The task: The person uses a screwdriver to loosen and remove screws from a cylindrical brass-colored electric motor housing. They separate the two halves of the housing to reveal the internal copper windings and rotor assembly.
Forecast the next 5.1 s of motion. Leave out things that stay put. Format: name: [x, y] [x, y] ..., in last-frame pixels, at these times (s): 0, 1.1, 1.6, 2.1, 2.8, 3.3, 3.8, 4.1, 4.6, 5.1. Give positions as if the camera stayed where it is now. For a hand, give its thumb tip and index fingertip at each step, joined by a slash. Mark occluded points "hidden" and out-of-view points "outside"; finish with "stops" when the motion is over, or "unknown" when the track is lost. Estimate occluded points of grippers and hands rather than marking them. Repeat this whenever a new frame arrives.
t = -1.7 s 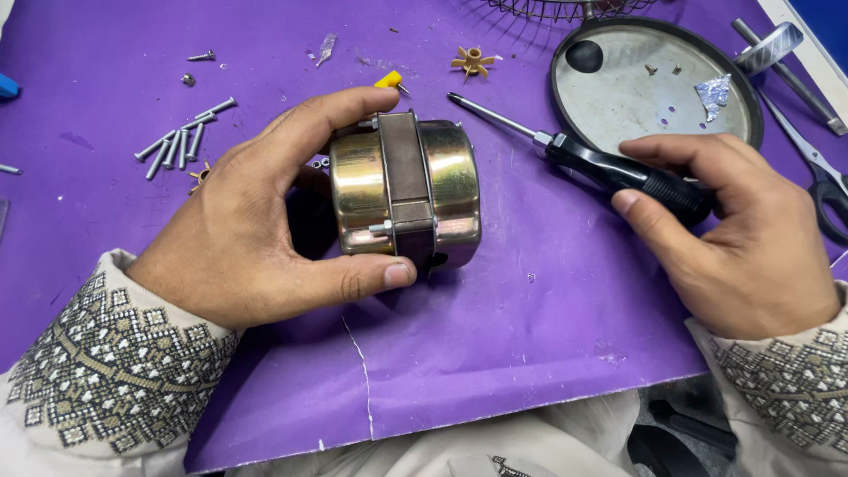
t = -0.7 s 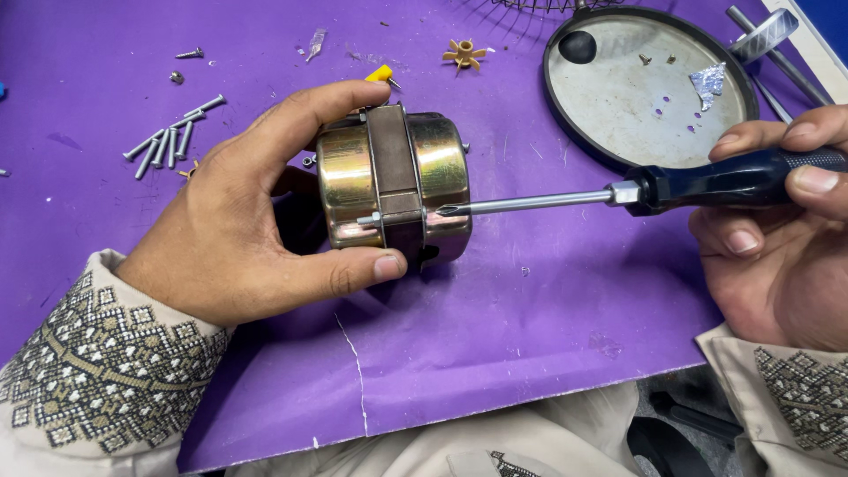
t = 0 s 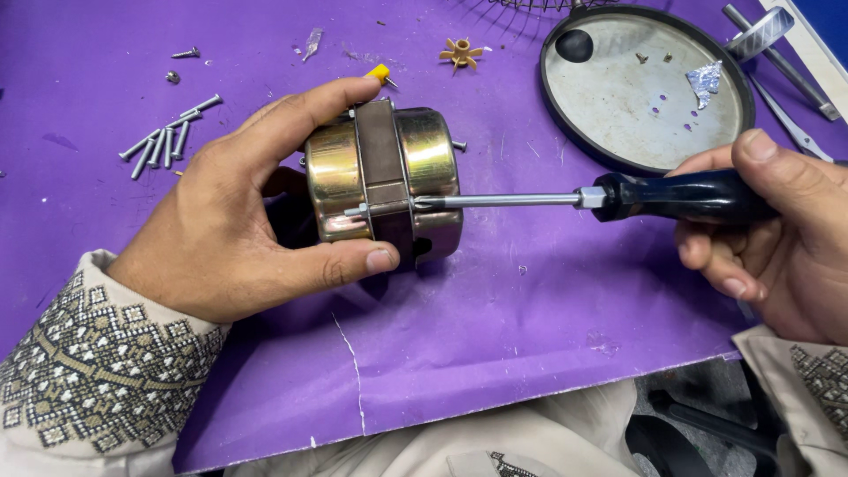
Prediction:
brass-colored electric motor: [383, 183] [390, 190] [387, 187] [393, 190] [390, 188] [387, 190] [390, 196] stops
black-handled screwdriver: [629, 197] [625, 232] [642, 223] [641, 224] [637, 211] [631, 224] [629, 227] [625, 230] [627, 233] [633, 229]
long silver bolt: [387, 207] [393, 224] [390, 212] [395, 221] [391, 217] stops
left hand: [388, 272]/[381, 84] [412, 278]/[387, 98] [408, 268]/[382, 95] [408, 269]/[390, 94] [407, 267]/[392, 94] [405, 269]/[392, 98] [346, 209]/[384, 104] [353, 208]/[390, 104] [337, 207]/[380, 102] [343, 226]/[384, 97]
right hand: [760, 140]/[676, 183] [704, 214]/[652, 218] [673, 252]/[687, 191] [682, 246]/[686, 200] [678, 251]/[674, 182] [683, 252]/[654, 197] [670, 248]/[648, 200] [667, 250]/[641, 204] [692, 259]/[648, 210] [686, 264]/[657, 198]

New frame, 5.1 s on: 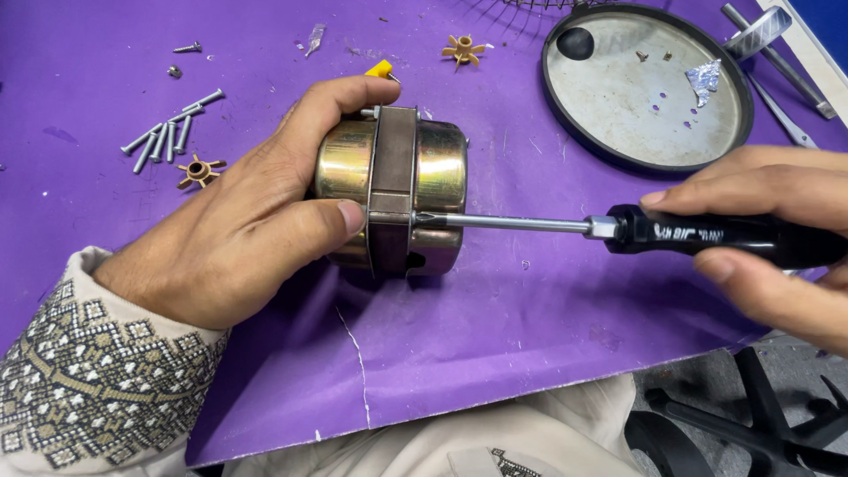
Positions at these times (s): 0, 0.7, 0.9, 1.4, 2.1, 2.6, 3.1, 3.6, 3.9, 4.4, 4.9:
black-handled screwdriver: [636, 228] [627, 135] [549, 139] [415, 72] stops
small hex nut: hidden hidden hidden hidden [366, 224] [374, 217] stops
long silver bolt: [390, 217] [395, 214] [399, 214] [395, 216] [394, 227] [401, 222] [409, 205] [403, 209] stops
left hand: [345, 222]/[387, 91] [357, 204]/[385, 92] [360, 210]/[384, 94] [360, 217]/[386, 92] [359, 209]/[394, 73] [360, 224]/[390, 70] [369, 200]/[385, 101] [367, 187]/[402, 92] [368, 187]/[404, 82] [353, 209]/[391, 91] [362, 200]/[394, 93]
right hand: [687, 263]/[660, 197] [637, 197]/[649, 138] [571, 182]/[580, 113] [489, 212]/[475, 122] [439, 234]/[432, 170] [448, 231]/[437, 164] [448, 210]/[436, 150] stops

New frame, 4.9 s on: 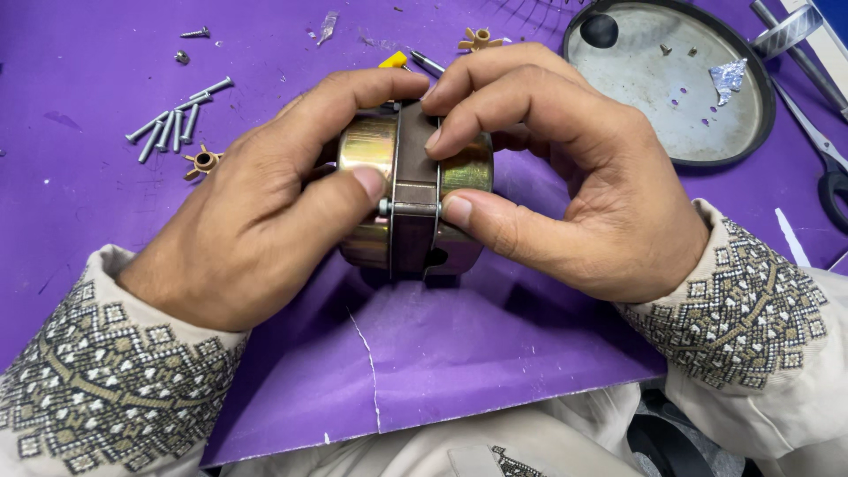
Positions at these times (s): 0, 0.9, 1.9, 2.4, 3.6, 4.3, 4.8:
brass-colored electric motor: [416, 189] [416, 190] [412, 187] [392, 139] [401, 141] [396, 142] [393, 140]
small hex nut: [383, 207] [374, 208] hidden hidden [359, 149] [337, 131] hidden
long silver bolt: [412, 209] [410, 210] [408, 204] [388, 143] [396, 151] [382, 142] [378, 139]
left hand: [371, 195]/[405, 84] [367, 187]/[414, 79] [363, 184]/[406, 80] [354, 136]/[377, 36] [359, 174]/[339, 96] [324, 146]/[339, 107] [307, 120]/[302, 102]
right hand: [458, 214]/[448, 150] [460, 215]/[445, 153] [456, 209]/[445, 146] [428, 158]/[420, 88] [440, 163]/[434, 93] [424, 158]/[421, 94] [426, 159]/[423, 93]

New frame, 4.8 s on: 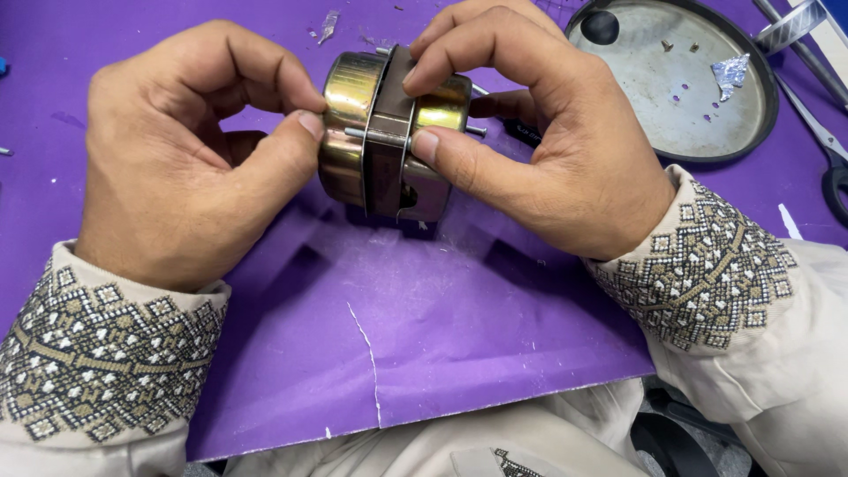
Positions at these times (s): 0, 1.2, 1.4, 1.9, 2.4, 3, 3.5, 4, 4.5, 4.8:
brass-colored electric motor: [394, 136] [394, 140] [403, 143] [397, 153] [401, 137] [419, 163] [401, 165] stops
black-handled screwdriver: [521, 130] [521, 130] [521, 130] [521, 130] [521, 130] [542, 120] [630, 167] [641, 222] [641, 223] [650, 221]
long silver bolt: [379, 136] [410, 162] [430, 177] [477, 131] hidden hidden hidden hidden hidden hidden
left hand: [312, 121]/[307, 103] [367, 169]/[367, 60] [380, 196]/[362, 48] [371, 217]/[372, 65] [381, 231]/[387, 51] [426, 251]/[394, 31] [376, 239]/[403, 65] [369, 225]/[402, 67] stops
right hand: [425, 154]/[421, 90] [442, 189]/[451, 151] [471, 199]/[479, 167] [502, 135]/[508, 112] [466, 169]/[462, 83] [538, 168]/[558, 95] [682, 191]/[644, 154] [701, 238]/[668, 204] [694, 246]/[669, 206] [690, 264]/[683, 195]

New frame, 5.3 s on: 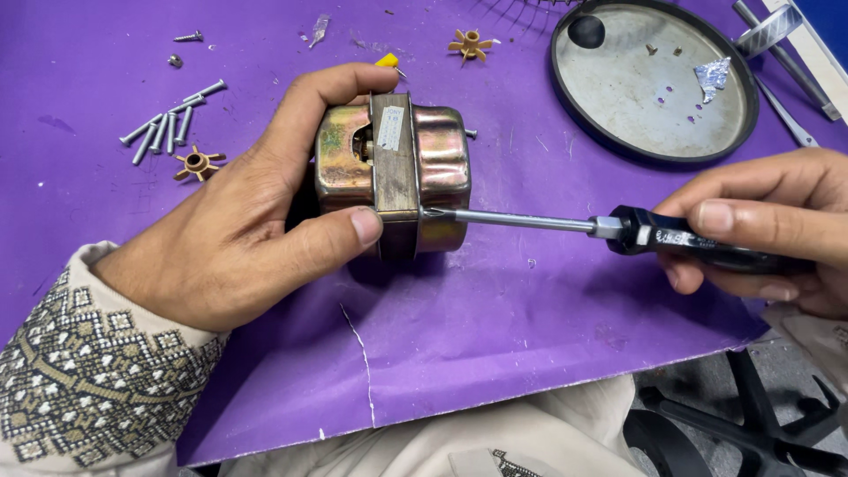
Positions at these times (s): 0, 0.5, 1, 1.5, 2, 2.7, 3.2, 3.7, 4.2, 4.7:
black-handled screwdriver: [633, 231] [635, 232] [633, 234] [639, 258] [636, 250] [639, 245] [637, 250] [645, 255] [644, 249] [640, 250]
left hand: [371, 231]/[390, 77] [398, 260]/[389, 66] [408, 247]/[387, 79] [413, 260]/[397, 86] [411, 258]/[402, 86] [409, 260]/[405, 90] [413, 262]/[410, 91] [414, 263]/[412, 96] [415, 265]/[410, 94] [414, 263]/[408, 91]
right hand: [703, 219]/[661, 229] [688, 250]/[665, 221] [655, 266]/[667, 200] [708, 277]/[651, 239] [706, 283]/[655, 216] [737, 250]/[680, 212] [723, 265]/[673, 247] [725, 287]/[694, 241] [698, 296]/[689, 224] [684, 296]/[671, 226]

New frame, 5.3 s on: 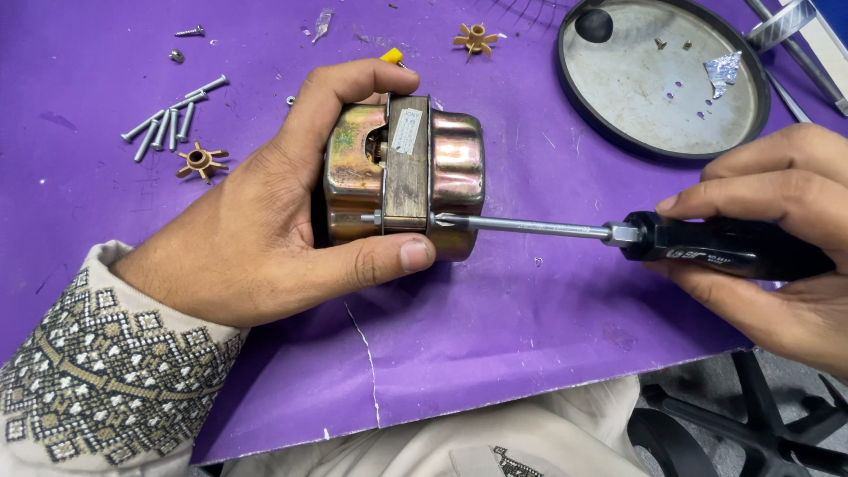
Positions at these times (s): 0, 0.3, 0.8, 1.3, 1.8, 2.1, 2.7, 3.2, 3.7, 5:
black-handled screwdriver: [645, 236] [659, 159] [547, 105] [585, 115] stops
left hand: [423, 259]/[412, 74] [422, 261]/[414, 84] [420, 263]/[412, 82] [415, 269]/[411, 72] [356, 240]/[395, 44] [366, 228]/[377, 47] [363, 251]/[389, 42] [371, 233]/[398, 49] [359, 196]/[394, 58] [360, 246]/[400, 43]
right hand: [659, 265]/[681, 207] [658, 219]/[671, 152] [541, 145]/[564, 80] [470, 238]/[446, 105] [449, 233]/[445, 115] stops

